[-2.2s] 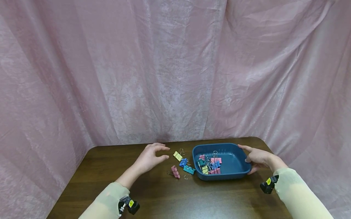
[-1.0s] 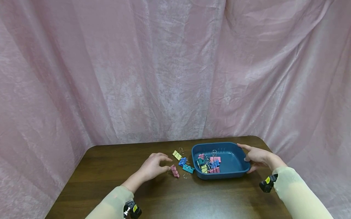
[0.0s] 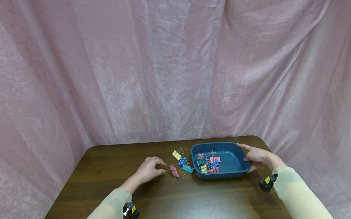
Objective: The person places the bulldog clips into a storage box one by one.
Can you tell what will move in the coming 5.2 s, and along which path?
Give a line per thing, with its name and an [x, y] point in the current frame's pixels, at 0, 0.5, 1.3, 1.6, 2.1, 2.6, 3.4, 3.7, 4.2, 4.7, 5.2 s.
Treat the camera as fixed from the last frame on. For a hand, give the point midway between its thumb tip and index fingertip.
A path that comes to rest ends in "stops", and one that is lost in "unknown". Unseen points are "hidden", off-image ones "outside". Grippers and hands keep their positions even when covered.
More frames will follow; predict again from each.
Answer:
pink bulldog clip: [174, 171] [174, 171] [175, 171] [175, 171] [175, 171] [173, 170] [172, 164] [171, 163] [173, 159] [177, 157] [183, 155]
left hand: [164, 167] [164, 168] [164, 172] [165, 173] [164, 173] [162, 171] [162, 166] [161, 165] [163, 162] [167, 159] [172, 157]

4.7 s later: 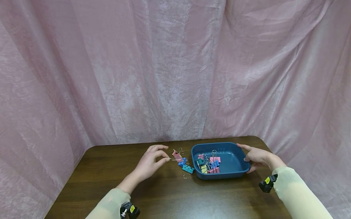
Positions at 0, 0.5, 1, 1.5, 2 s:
pink bulldog clip: [178, 157] [183, 155] [191, 153] [199, 152] hidden
left hand: [167, 160] [172, 157] [180, 155] [187, 153] unknown

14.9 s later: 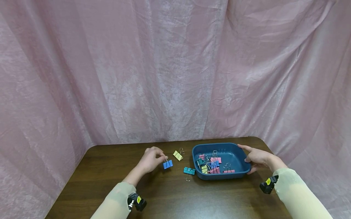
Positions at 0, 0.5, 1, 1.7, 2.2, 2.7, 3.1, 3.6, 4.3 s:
blue bulldog clip: [168, 164] [169, 162] [171, 159] [174, 158] [176, 157] [178, 157] [181, 155] [184, 155] hidden
left hand: [164, 158] [165, 156] [167, 153] [170, 152] [172, 151] [174, 150] [176, 150] [180, 150] unknown

